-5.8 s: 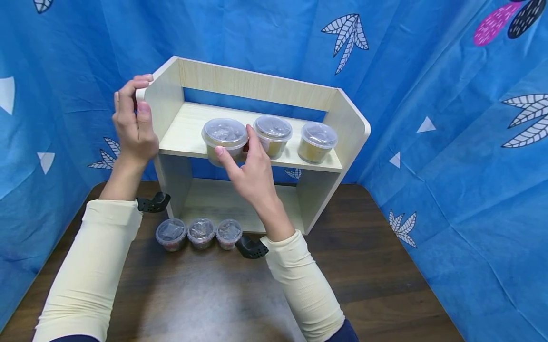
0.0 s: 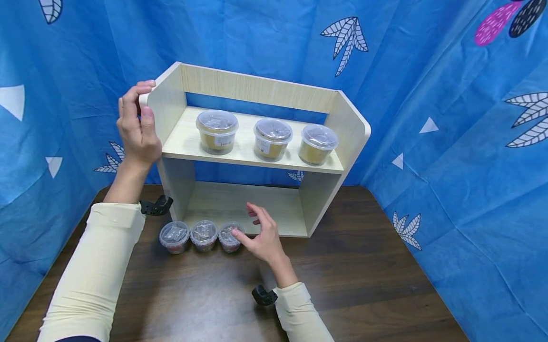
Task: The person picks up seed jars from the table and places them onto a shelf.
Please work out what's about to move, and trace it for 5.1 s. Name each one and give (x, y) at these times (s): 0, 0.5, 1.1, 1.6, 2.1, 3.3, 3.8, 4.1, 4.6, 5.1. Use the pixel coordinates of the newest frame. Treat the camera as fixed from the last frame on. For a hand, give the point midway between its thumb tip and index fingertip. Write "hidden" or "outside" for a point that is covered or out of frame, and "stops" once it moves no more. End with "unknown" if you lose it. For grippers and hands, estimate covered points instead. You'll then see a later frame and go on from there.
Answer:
small clear seed jar with red label: (230, 237) (230, 237) (230, 237) (230, 237) (230, 237) (232, 236) (232, 234) (235, 231) (243, 226) (250, 222)
right hand: (238, 219) (236, 224) (234, 228) (234, 231) (232, 235) (231, 237) (232, 235) (234, 232) (241, 227) (249, 224)

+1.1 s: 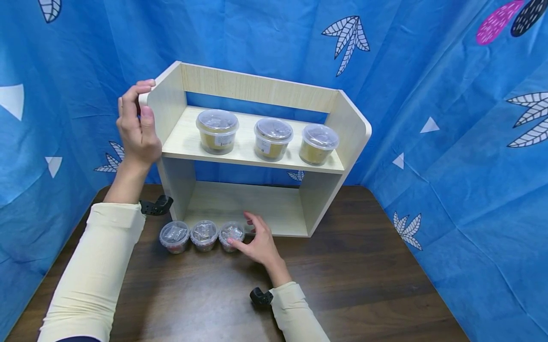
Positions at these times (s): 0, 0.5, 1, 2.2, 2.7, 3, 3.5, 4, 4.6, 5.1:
small clear seed jar with red label: (231, 237) (231, 237) (231, 237) (232, 236) (233, 234) (236, 231) (244, 226) (251, 222) (260, 219) (272, 216)
right hand: (234, 228) (234, 231) (232, 235) (231, 237) (232, 234) (235, 232) (241, 227) (249, 224) (259, 220) (270, 217)

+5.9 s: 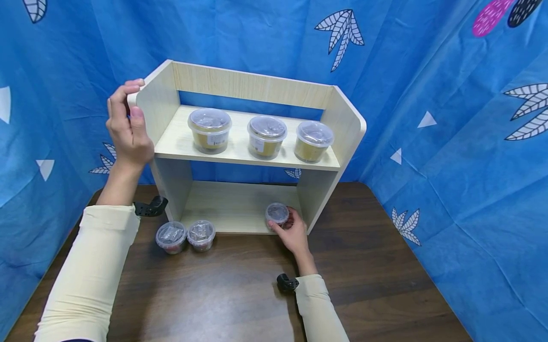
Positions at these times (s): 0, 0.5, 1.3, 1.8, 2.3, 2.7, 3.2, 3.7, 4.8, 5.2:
right hand: (277, 216) (278, 216) (281, 213) (279, 205) (256, 211) (235, 222) (222, 227) (213, 228) (200, 231) (200, 232)

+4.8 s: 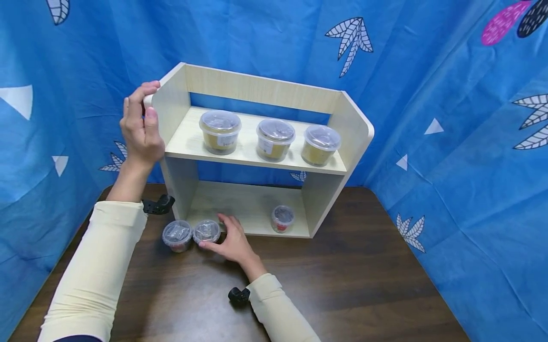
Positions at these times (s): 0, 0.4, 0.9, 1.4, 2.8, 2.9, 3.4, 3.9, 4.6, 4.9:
small clear jar of dark seeds: (206, 235) (206, 235) (207, 235) (207, 235) (235, 218) (237, 217) (245, 215) stops
right hand: (207, 230) (206, 232) (205, 235) (205, 235) (232, 218) (234, 217) (244, 215) (247, 214) (247, 210) (243, 206)

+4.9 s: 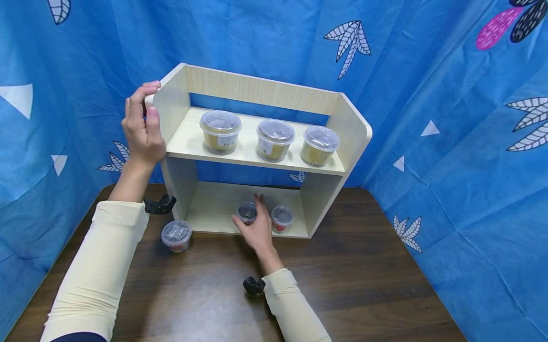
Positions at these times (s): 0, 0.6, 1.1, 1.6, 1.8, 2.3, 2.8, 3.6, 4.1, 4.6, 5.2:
small clear jar of dark seeds: (176, 237) (176, 237) (176, 237) (176, 237) (176, 237) (176, 237) (177, 237) (177, 236) (181, 236) (185, 234) (189, 232)
right hand: (242, 206) (218, 213) (200, 224) (192, 236) (190, 237) (181, 238) (178, 237) (176, 237) (180, 238) (185, 236) (189, 233)

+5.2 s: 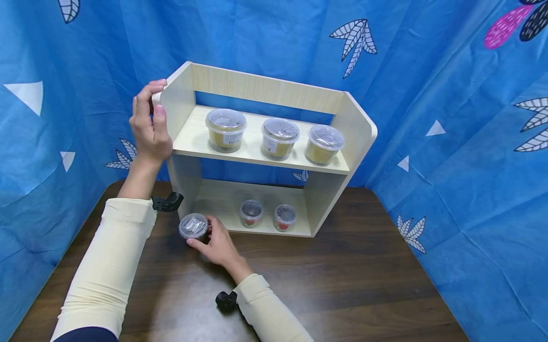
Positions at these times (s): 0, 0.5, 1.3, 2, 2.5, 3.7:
small clear jar of dark seeds: (193, 229) (200, 223) (209, 216) (213, 212) stops
right hand: (194, 230) (200, 225) (209, 217) (212, 212) (214, 211) (217, 205)

